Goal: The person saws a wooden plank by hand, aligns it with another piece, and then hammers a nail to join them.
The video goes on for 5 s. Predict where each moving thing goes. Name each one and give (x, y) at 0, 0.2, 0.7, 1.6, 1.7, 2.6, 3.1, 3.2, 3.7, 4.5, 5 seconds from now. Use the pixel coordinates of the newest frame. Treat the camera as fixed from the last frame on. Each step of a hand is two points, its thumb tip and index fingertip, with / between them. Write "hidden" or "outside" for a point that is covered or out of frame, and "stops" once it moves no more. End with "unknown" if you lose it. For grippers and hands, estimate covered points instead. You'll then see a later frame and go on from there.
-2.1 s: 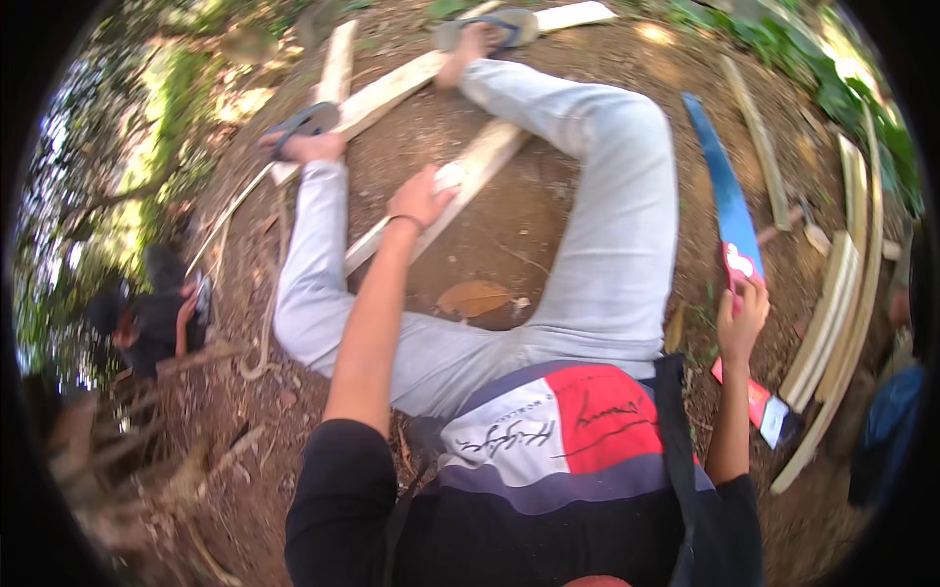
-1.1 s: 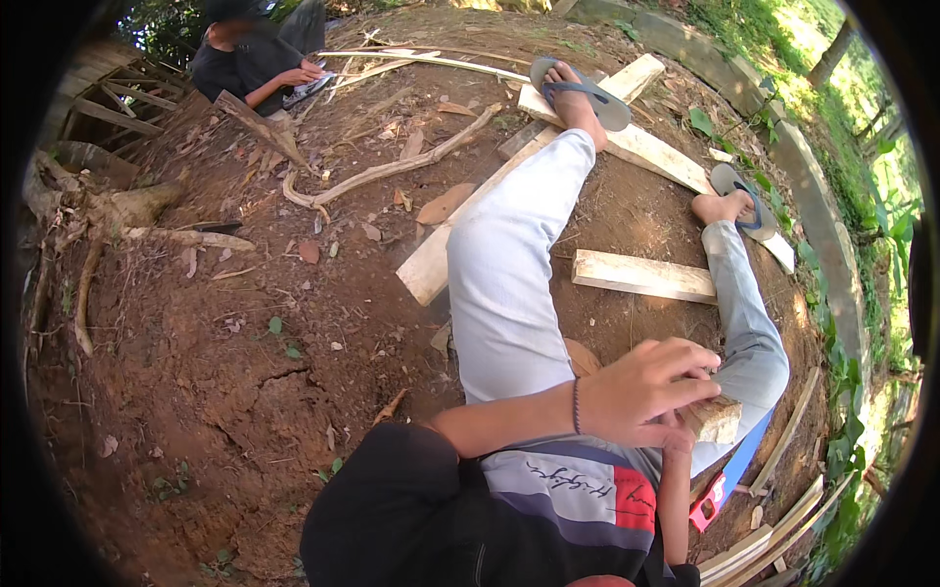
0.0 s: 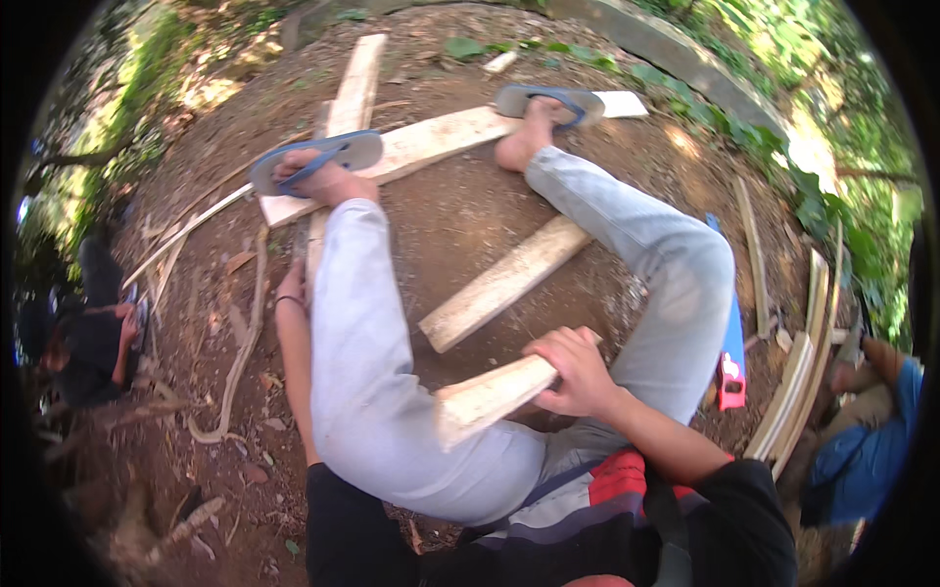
short pale wooden plank: (517, 384) (502, 394) (542, 321) (611, 307) (613, 302) (596, 305) (609, 287) (608, 293) (594, 317) (588, 325) (585, 310)
longer weathered wooden plank: (314, 242) (311, 219) (140, 341) (234, 381) (249, 383) (399, 227) (393, 237) (401, 219) (440, 383) (428, 340) (392, 316)
left hand: (334, 170)/(331, 187) (308, 169)/(315, 184) (91, 323)/(84, 336) (126, 262)/(140, 272) (145, 275)/(163, 250) (418, 233)/(372, 205) (418, 230)/(403, 206) (412, 222)/(402, 196) (428, 420)/(405, 338) (428, 382)/(424, 304) (417, 370)/(398, 311)
right hand: (535, 394)/(529, 356) (519, 402)/(512, 368) (550, 356)/(568, 314) (591, 357)/(606, 308) (598, 355)/(605, 305) (587, 357)/(590, 309) (600, 342)/(595, 299) (596, 344)/(597, 299) (580, 368)/(589, 320) (580, 372)/(594, 324) (587, 373)/(594, 320)

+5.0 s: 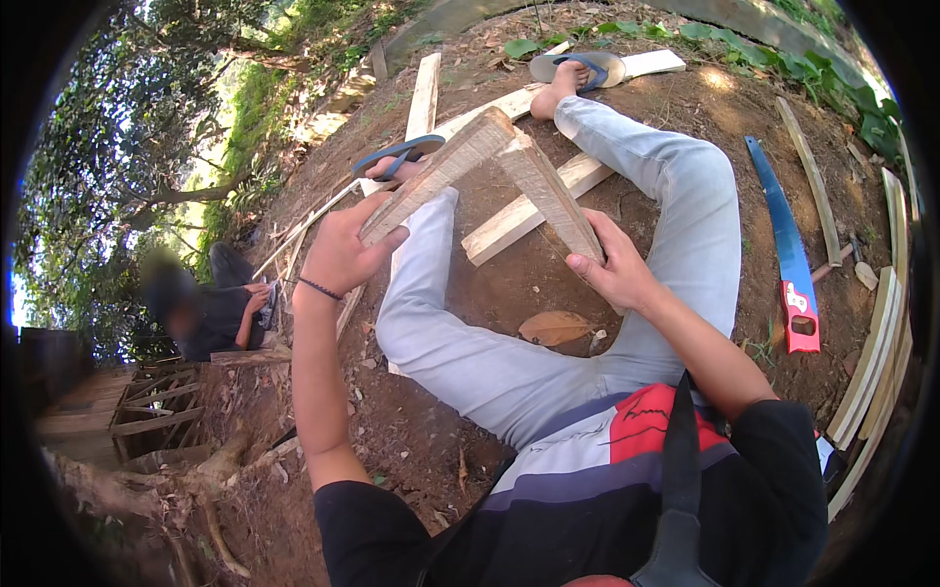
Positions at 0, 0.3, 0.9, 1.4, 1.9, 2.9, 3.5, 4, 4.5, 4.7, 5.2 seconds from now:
hand saw with red handle and blue blade: (789, 245) (789, 245) (789, 245) (789, 245) (789, 245) (809, 297) (820, 122) (583, 159) (571, 173) (552, 197) (544, 199)
short pale wooden plank: (555, 203) (525, 213) (554, 220) (562, 216) (546, 189) (486, 218) (483, 225) (497, 219) (496, 221) (500, 221) (503, 226)
longer weathered wooden plank: (397, 210) (380, 234) (363, 286) (377, 281) stops
left hand: (405, 238)/(397, 204) (389, 259)/(383, 239) (377, 299)/(368, 307) (419, 273)/(386, 242) (554, 209)/(528, 171) (516, 211)/(502, 192) (516, 206)/(498, 185) (516, 221)/(516, 204) (538, 212)/(515, 183) (545, 212)/(516, 188) (540, 215)/(517, 201)
right hand: (569, 260)/(572, 214) (551, 268)/(551, 222) (556, 276)/(569, 233) (539, 271)/(576, 230) (678, 266)/(687, 237) (824, 355)/(830, 326) (838, 237)/(838, 202) (614, 223)/(618, 162) (588, 233)/(602, 198) (578, 254)/(594, 230) (567, 260)/(583, 250)

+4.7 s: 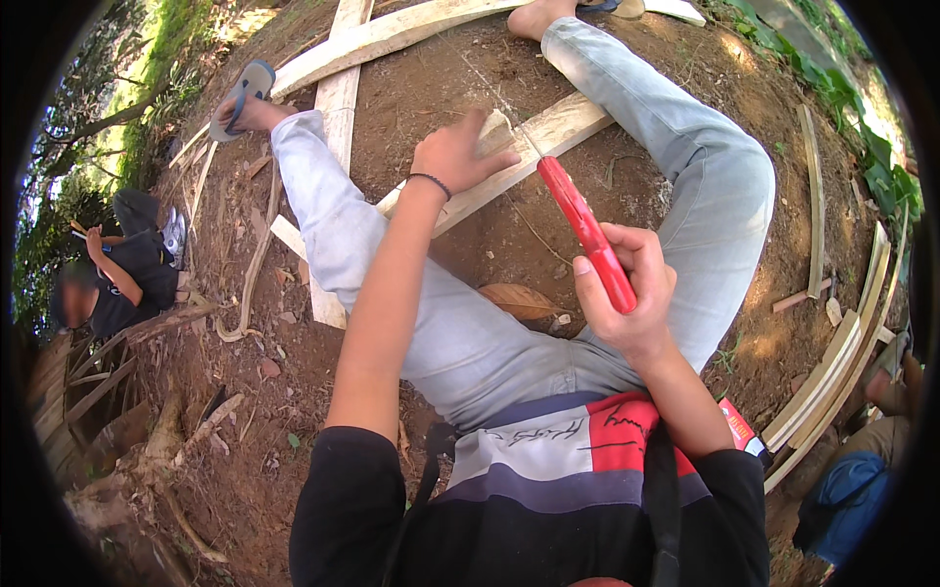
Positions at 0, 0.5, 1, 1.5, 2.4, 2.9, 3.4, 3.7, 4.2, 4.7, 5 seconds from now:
hand saw with red handle and blue blade: (539, 154) (528, 156) (529, 168) (559, 163) (539, 185) (553, 186) (558, 182) (557, 185) (562, 174) (561, 166) (566, 178)
short pale wooden plank: (452, 161) (455, 166) (460, 162) (467, 174) stops
left hand: (516, 160)/(478, 118) (508, 161)/(476, 133) (507, 153)/(479, 136) (533, 176)/(492, 146) (530, 179)/(488, 144) (536, 177)/(491, 141) (539, 175)/(496, 138) stops
right hand: (577, 260)/(605, 232) (560, 266)/(586, 259) (561, 273)/(585, 263) (580, 273)/(604, 264) (563, 299)/(588, 284) (579, 297)/(599, 292) (588, 284)/(604, 285) (584, 287)/(600, 284) (598, 275)/(607, 274) (592, 260)/(603, 256) (599, 274)/(608, 273)

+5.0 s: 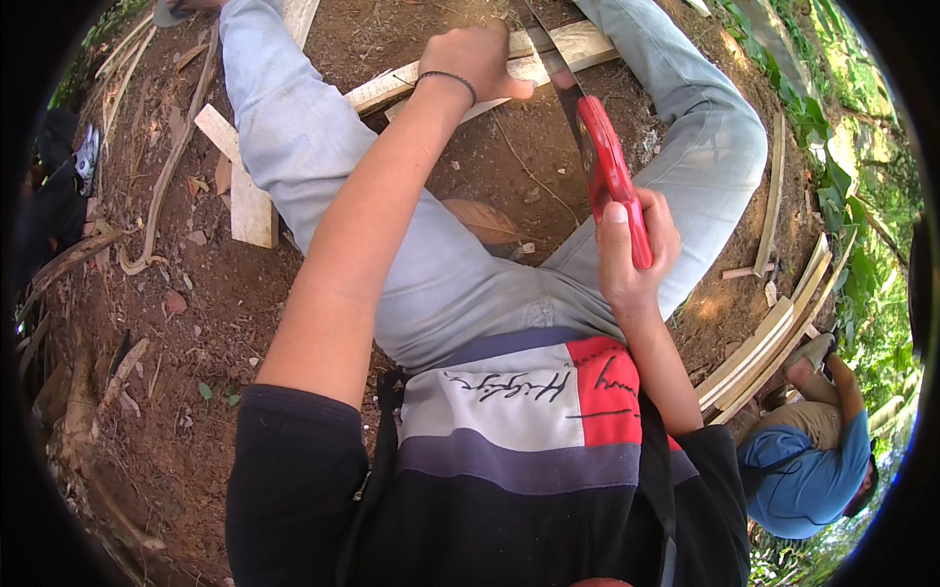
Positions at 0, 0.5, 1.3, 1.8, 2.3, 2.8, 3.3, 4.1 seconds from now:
hand saw with red handle and blue blade: (573, 95) (578, 101) (583, 104) (634, 94) (602, 85) (610, 83) (619, 94) (634, 139)
short pale wooden plank: (436, 73) (436, 71) (437, 72) (453, 60) (413, 30) (433, 69) (430, 66) (425, 105)
left hand: (524, 87)/(488, 44) (523, 87)/(486, 44) (526, 86)/(486, 43) (507, 66)/(473, 42) (480, 8)/(460, 13) (511, 82)/(482, 22) (481, 116)/(482, 21) (489, 131)/(500, 78)
right hand: (610, 197)/(613, 199) (612, 215)/(619, 214) (624, 212)/(622, 210) (637, 208)/(641, 205) (606, 210)/(622, 202) (611, 201)/(625, 192) (612, 208)/(628, 200) (623, 252)/(632, 245)

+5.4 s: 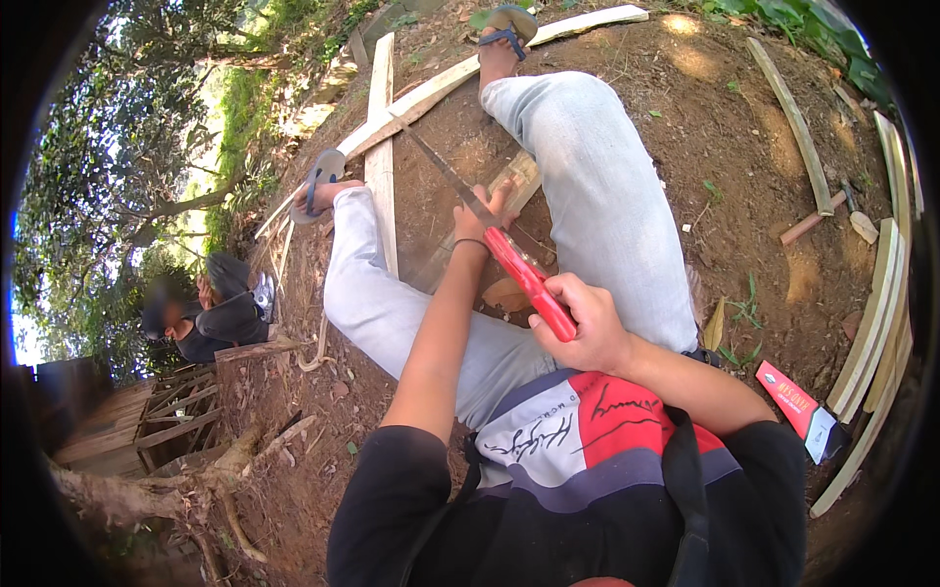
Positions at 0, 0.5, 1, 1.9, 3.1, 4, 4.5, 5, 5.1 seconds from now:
hand saw with red handle and blue blade: (485, 220) (495, 212) (477, 230) (489, 223) (490, 205) (494, 202) (483, 215) (469, 214) (464, 212)
short pale wooden plank: (458, 242) (458, 244) (440, 237) (429, 254) (395, 279) (420, 257) (434, 232) stops
left hand: (513, 217)/(507, 183) (524, 217)/(497, 185) (480, 236)/(447, 218) (478, 222)/(446, 207) (294, 180)/(302, 180) (478, 235)/(439, 189) (466, 211)/(454, 205) (457, 208)/(450, 211) (451, 205)/(449, 212)
right hand: (536, 318)/(543, 294) (539, 318)/(548, 293) (532, 305)/(539, 287) (543, 288)/(556, 271) (553, 265)/(564, 250) (548, 283)/(556, 268) (528, 289)/(537, 273) (518, 278)/(526, 262) (512, 275)/(521, 261)

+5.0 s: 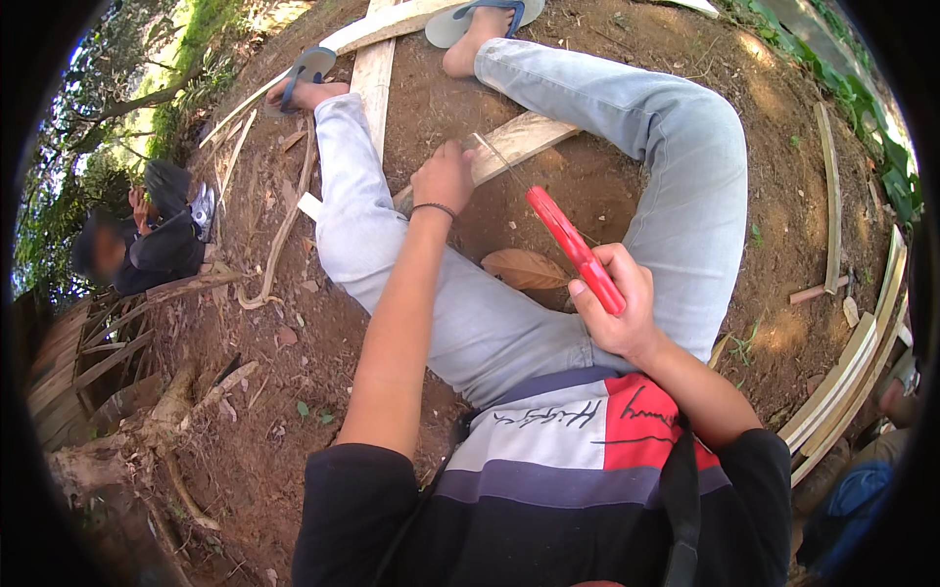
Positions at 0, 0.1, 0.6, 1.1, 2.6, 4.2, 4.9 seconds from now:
hand saw with red handle and blue blade: (524, 185) (518, 179) (509, 185) (512, 178) (478, 117) (500, 148) (503, 136)
left hand: (469, 152)/(457, 151) (465, 146)/(455, 152) (457, 138)/(448, 149) (458, 133)/(451, 145) (462, 135)/(457, 146) stops
right hand: (573, 284)/(587, 267) (567, 278)/(581, 264) (551, 283)/(567, 268) (562, 290)/(567, 272) (520, 180)/(523, 171) (543, 217)/(545, 211) (525, 175)/(520, 165)

